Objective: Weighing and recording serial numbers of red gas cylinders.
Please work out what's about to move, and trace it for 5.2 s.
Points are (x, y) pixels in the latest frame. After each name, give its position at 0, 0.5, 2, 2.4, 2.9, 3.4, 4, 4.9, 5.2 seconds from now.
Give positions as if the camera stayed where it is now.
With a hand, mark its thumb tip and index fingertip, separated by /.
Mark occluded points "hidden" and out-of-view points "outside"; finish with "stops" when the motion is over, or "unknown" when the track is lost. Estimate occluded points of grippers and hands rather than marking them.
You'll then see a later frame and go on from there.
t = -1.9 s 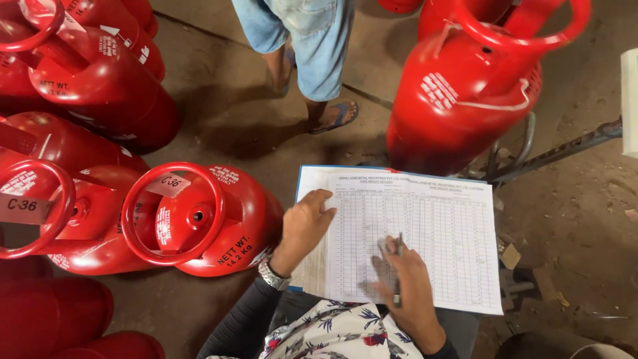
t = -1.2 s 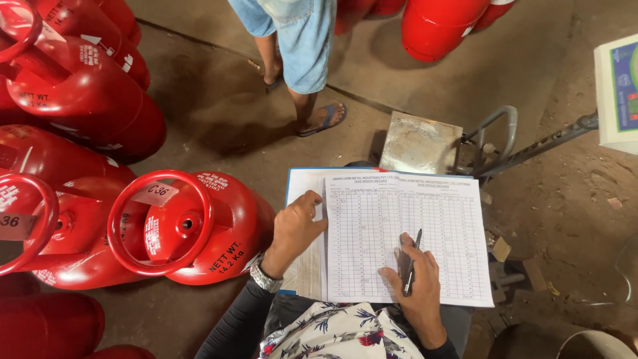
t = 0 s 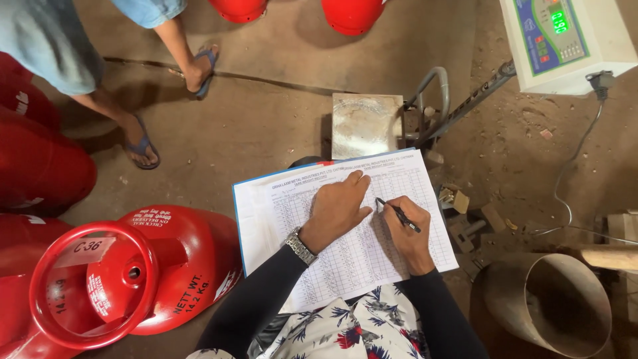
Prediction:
blue record folder with printed sheets: (344, 229) (345, 228) (347, 231) (347, 231) (347, 231) (347, 231) (347, 231) (351, 254) (343, 258)
black pen: (400, 214) (402, 216) (361, 197) (323, 160) hidden hidden (426, 39) (308, 141) (334, 186)
red gas cylinder: (164, 269) (164, 269) (164, 269) (164, 269) (377, 90) (390, 87) (384, 93) stops
left hand: (370, 212)/(366, 178) (370, 212)/(366, 182) (370, 183)/(381, 186) (342, 159)/(346, 159) (357, 45)/(356, 18) (393, 44)/(387, 26) (432, 51)/(417, 36) (343, 137)/(360, 141) (354, 189)/(362, 198)
right hand: (387, 206)/(387, 208) (390, 205)/(390, 209) (377, 198)/(377, 187) (389, 194)/(391, 189) (381, 199)/(382, 196) (380, 199)/(381, 195) (382, 199)/(382, 195) (307, 253)/(300, 246) unknown

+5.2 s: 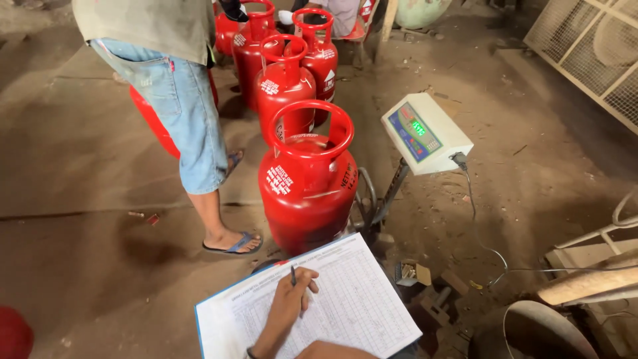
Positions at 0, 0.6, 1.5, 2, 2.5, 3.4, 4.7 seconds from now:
blue record folder with printed sheets: (309, 311) (309, 311) (309, 311) (309, 311) (309, 313) (310, 317) (287, 319)
black pen: (293, 276) (306, 289) (288, 286) (357, 317) (361, 332) outside (274, 318)
small white chalk piece: hidden (334, 176) (319, 239) (317, 323) (283, 312) hidden hidden
left hand: (310, 274)/(320, 280) (316, 281)/(317, 290) (303, 280)/(314, 283) (310, 299)/(333, 303) (301, 300)/(306, 299) (284, 307)/(275, 291) (236, 326)/(175, 307)

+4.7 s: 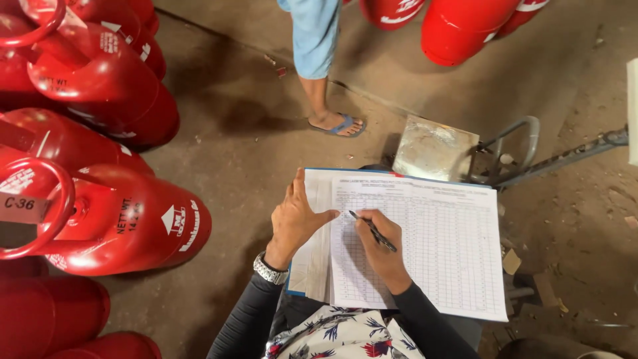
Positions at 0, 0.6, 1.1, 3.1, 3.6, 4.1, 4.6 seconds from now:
black pen: (374, 231) (368, 231) (370, 231) (426, 166) (423, 185) (419, 208) (415, 209)
left hand: (336, 215)/(297, 167) (335, 215)/(296, 168) (335, 216)/(297, 168) (433, 178)/(436, 181) unknown

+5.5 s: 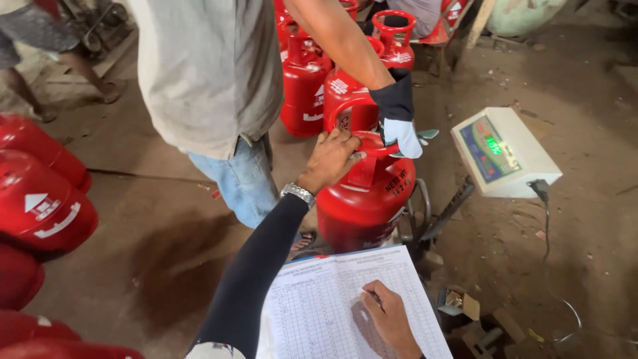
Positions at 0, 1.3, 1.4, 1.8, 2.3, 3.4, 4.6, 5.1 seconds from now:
blue record folder with printed sheets: (344, 314) (344, 314) (344, 314) (344, 314) (344, 314) (344, 314) (330, 323) (335, 327)
black pen: hidden hidden hidden (326, 277) (336, 286) (336, 279) (337, 342) (474, 353)
small white chalk piece: (363, 290) hidden hidden (336, 332) (405, 207) (372, 214) hidden hidden
red gas cylinder: (365, 189) (302, 173) stops
left hand: (363, 155)/(356, 143) (349, 160)/(347, 145) (346, 202)/(351, 204) (340, 275)/(348, 281) (350, 283)/(355, 288) (347, 272)/(356, 277) (266, 321)/(258, 306) (320, 326)/(315, 293)

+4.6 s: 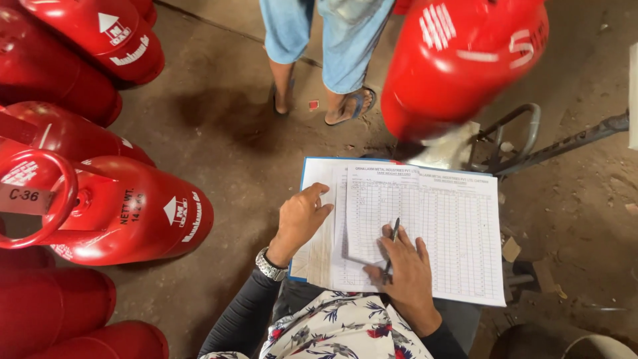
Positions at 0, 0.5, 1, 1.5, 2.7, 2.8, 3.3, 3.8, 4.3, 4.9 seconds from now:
blue record folder with printed sheets: (397, 231) (414, 238) (435, 236) (441, 232) (454, 233) (454, 233) (367, 232) stops
black pen: (392, 249) (543, 314) (493, 330) (489, 334) (494, 328) (504, 331) (454, 247) (445, 181) (440, 185) (435, 189)
left hand: (329, 207)/(325, 190) (383, 231)/(389, 199) (443, 245)/(455, 212) (443, 242)/(452, 209) (441, 243)/(449, 212) (442, 242)/(449, 212) (462, 244)/(466, 245) (451, 184)/(457, 188) (448, 190)/(443, 192) (451, 203)/(443, 203)
right hand: (368, 267)/(383, 241) (517, 291)/(537, 288) (480, 306)/(482, 304) (478, 310)/(478, 313) (484, 309)/(482, 312) (490, 310)/(486, 313) (452, 259)/(463, 246) (476, 182)/(475, 176) (455, 161)/(454, 160) (452, 171)/(449, 167)

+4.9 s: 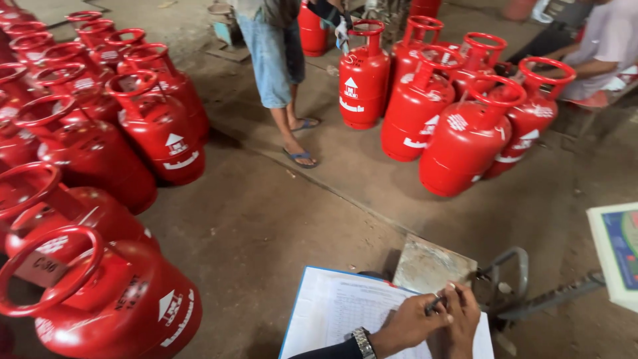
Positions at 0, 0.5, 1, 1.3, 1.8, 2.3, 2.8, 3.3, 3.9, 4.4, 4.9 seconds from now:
red gas cylinder: (162, 135) (162, 135) (162, 135) (162, 135) (162, 135) (162, 135) (162, 135) (162, 135) (162, 135) (470, 239) (474, 237)
left hand: (451, 320)/(444, 319) (454, 317)/(445, 318) (457, 322)/(448, 320) (456, 321)/(448, 320) (458, 321)/(451, 319) (458, 322)/(451, 320) (459, 323)/(453, 321) (447, 307)/(445, 318) (439, 198)/(436, 184) (486, 202)/(482, 186) (495, 208)/(494, 192)
right hand: (450, 288)/(448, 285) (457, 287)/(454, 283) (456, 286)/(455, 284) (460, 287)/(459, 285) (468, 287)/(465, 285) (466, 287)/(463, 285) (465, 287)/(461, 286) (460, 286)/(458, 283) (465, 292)/(458, 292) stops

